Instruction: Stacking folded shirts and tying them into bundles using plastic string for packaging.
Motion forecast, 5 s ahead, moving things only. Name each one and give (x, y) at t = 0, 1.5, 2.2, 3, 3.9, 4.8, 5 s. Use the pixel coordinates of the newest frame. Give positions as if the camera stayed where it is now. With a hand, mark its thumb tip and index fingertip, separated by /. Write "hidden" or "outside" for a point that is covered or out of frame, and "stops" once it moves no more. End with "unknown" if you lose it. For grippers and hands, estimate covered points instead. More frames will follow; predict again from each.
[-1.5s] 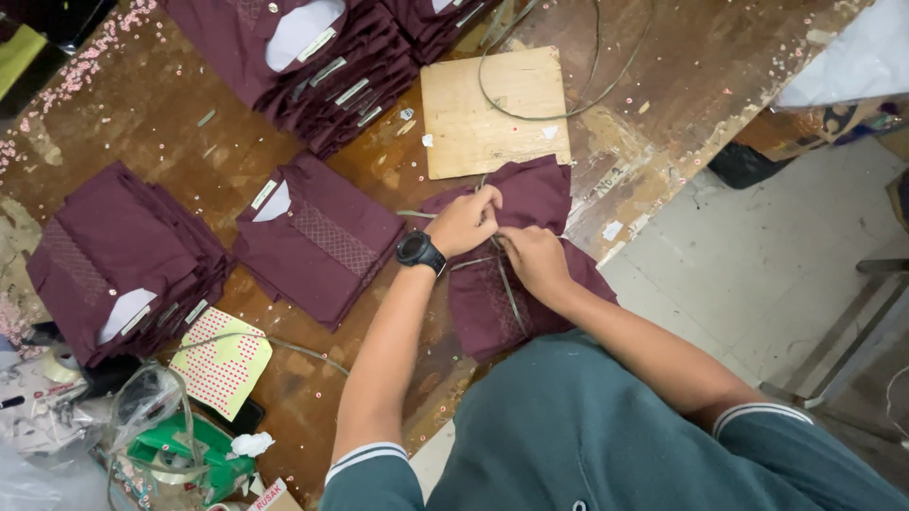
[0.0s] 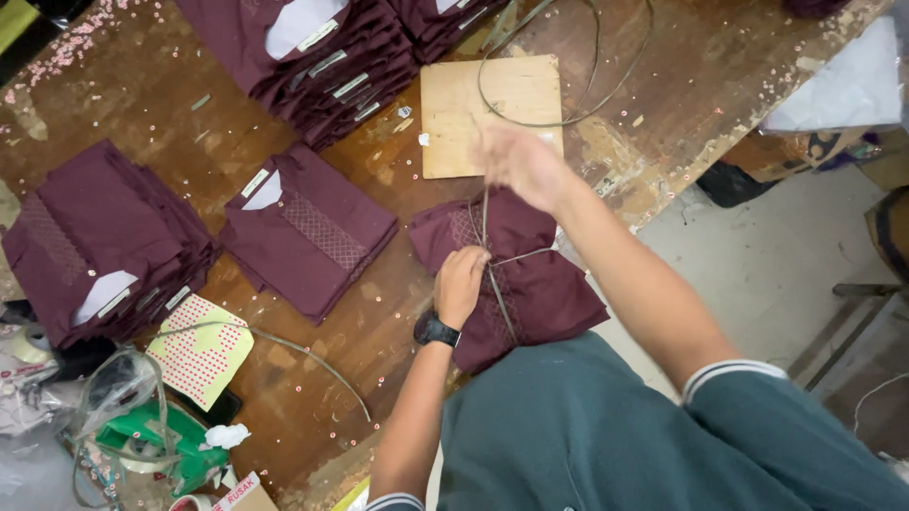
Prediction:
left hand: (486, 256)/(492, 257) (484, 257)/(478, 257) (467, 252)/(463, 256) (466, 269)/(471, 252) (458, 276)/(466, 266) (463, 278)/(469, 271) (486, 280)/(492, 271)
right hand: (505, 153)/(495, 172) (492, 261)/(494, 257) (519, 273)/(517, 274) (526, 277)/(532, 279) stops

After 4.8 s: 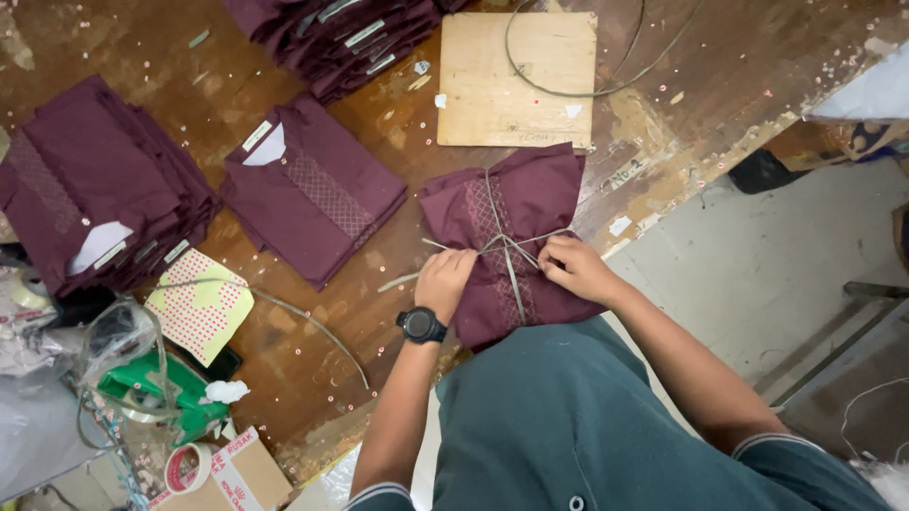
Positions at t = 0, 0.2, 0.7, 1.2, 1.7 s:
left hand: (469, 260)/(476, 253) (494, 264)/(500, 256) (517, 285)/(520, 270) (423, 232)/(441, 232) (456, 267)/(462, 255)
right hand: (541, 263)/(543, 268) (541, 264)/(543, 267) (545, 255)/(546, 254) (571, 199)/(562, 201) (570, 242)/(566, 235)

